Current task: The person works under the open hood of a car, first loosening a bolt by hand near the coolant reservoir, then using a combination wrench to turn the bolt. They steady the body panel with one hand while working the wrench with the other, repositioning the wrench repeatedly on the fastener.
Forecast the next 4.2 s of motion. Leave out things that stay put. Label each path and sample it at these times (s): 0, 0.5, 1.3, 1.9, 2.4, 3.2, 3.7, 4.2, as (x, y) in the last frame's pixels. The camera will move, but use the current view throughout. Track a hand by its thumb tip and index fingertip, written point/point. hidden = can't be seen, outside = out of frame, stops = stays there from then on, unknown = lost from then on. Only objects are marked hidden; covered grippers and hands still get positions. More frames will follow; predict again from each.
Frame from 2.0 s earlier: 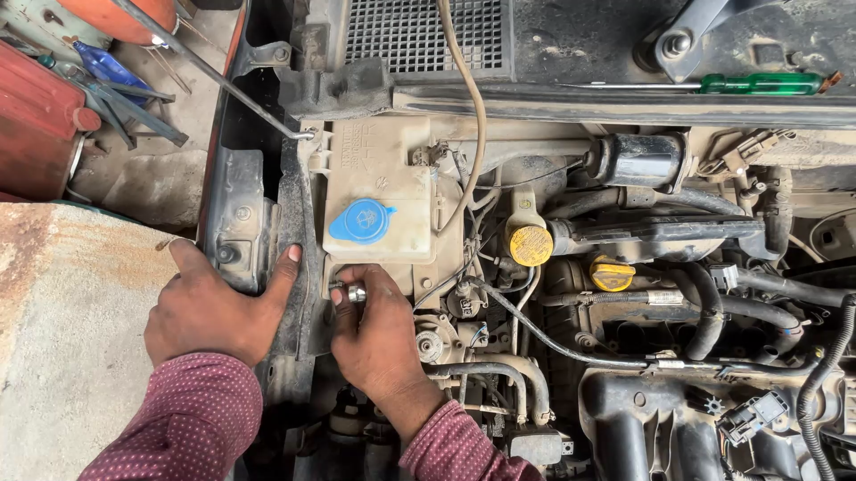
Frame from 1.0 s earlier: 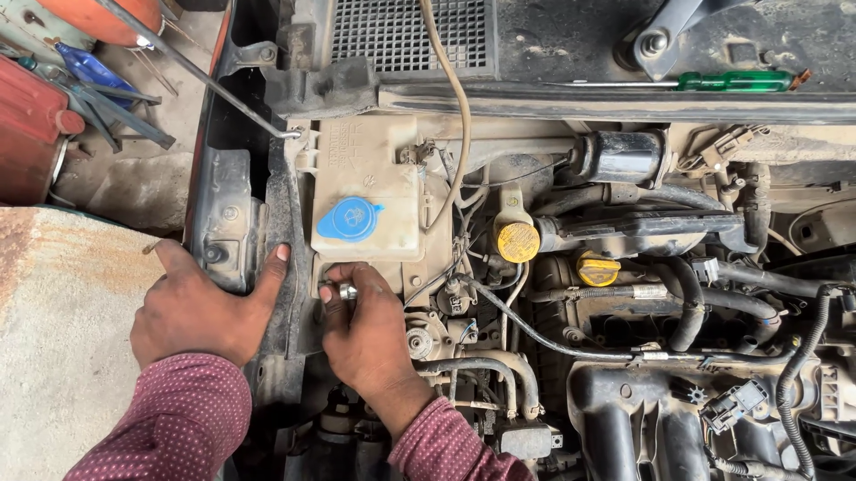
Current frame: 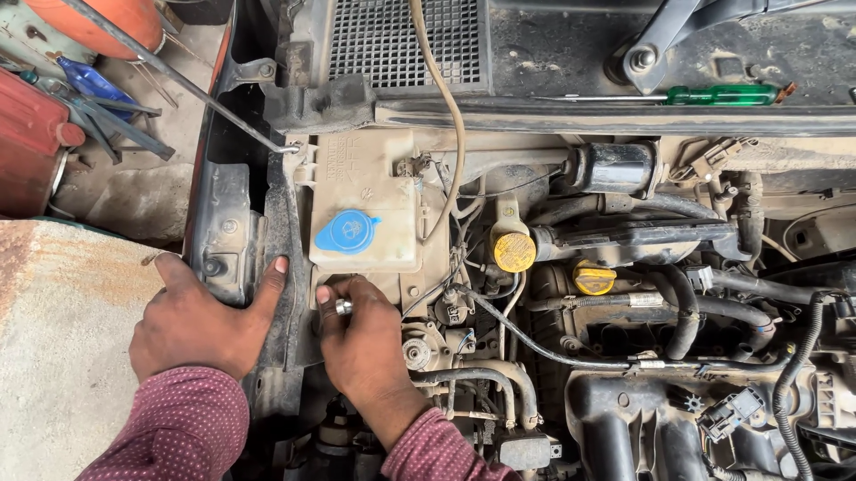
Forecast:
left hand: (288, 272)/(179, 285) (290, 274)/(184, 288) (286, 275)/(190, 297) (287, 275)/(188, 295) (288, 276)/(181, 286) (288, 276)/(189, 292) (287, 274)/(182, 283) (284, 271)/(166, 270)

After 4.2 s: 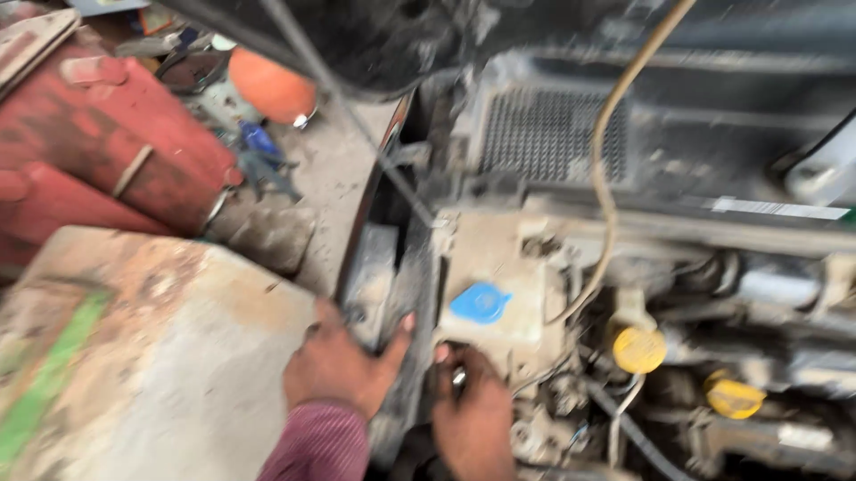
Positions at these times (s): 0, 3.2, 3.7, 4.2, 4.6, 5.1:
steel combination wrench: hidden hidden outside (456, 472) (444, 454) (443, 456)
left hand: (413, 326)/(318, 307) (402, 330)/(327, 326) (410, 336)/(322, 312) (405, 332)/(318, 319) (406, 332)/(316, 316) (406, 331)/(327, 332)

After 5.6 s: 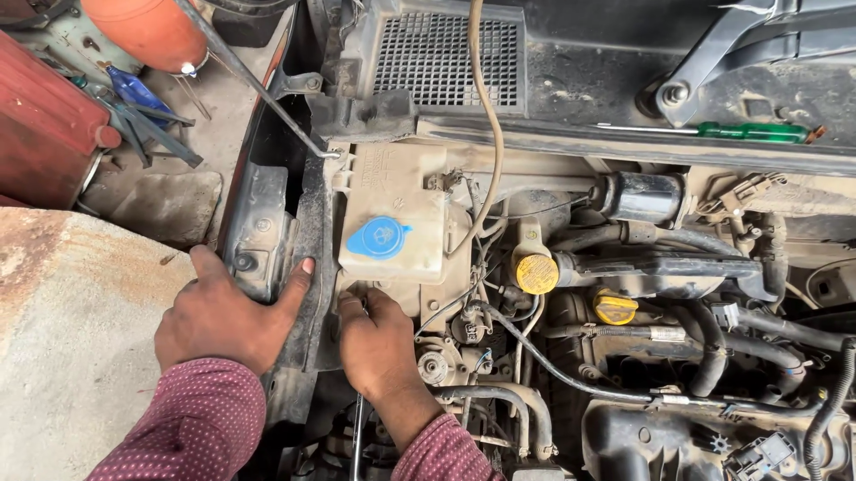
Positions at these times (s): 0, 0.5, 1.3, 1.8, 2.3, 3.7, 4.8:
left hand: (312, 274)/(217, 280) (309, 271)/(207, 272) (311, 272)/(211, 267) (310, 271)/(205, 263) (312, 274)/(222, 280) stops
right hand: (349, 293)/(346, 298) (347, 287)/(341, 307) (352, 295)/(344, 296) (349, 292)/(344, 303) (345, 294)/(347, 311) (354, 293)/(363, 291) (350, 297)/(354, 299)

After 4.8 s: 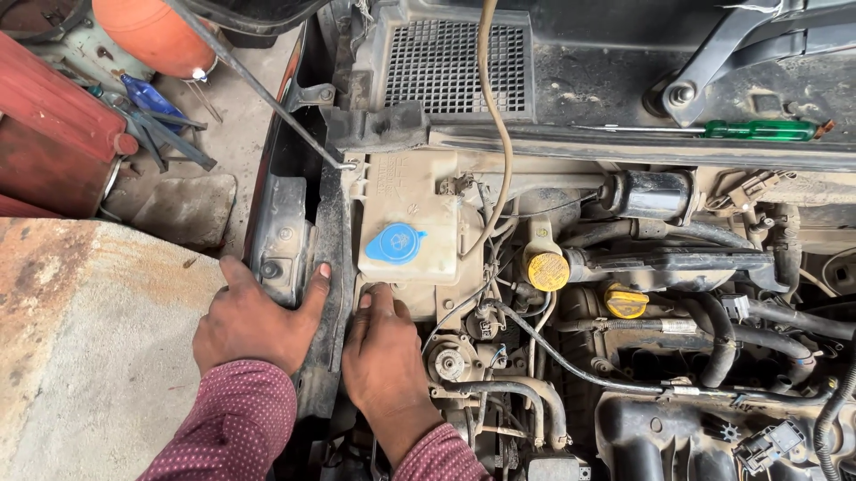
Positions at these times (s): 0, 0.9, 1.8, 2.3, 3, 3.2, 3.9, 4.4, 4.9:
left hand: (330, 277)/(240, 283) (329, 275)/(227, 274) (330, 277)/(231, 275) (328, 272)/(224, 265) (323, 282)/(230, 279) (323, 280)/(235, 283) (325, 281)/(235, 282) (325, 283)/(236, 287) (328, 282)/(244, 288)

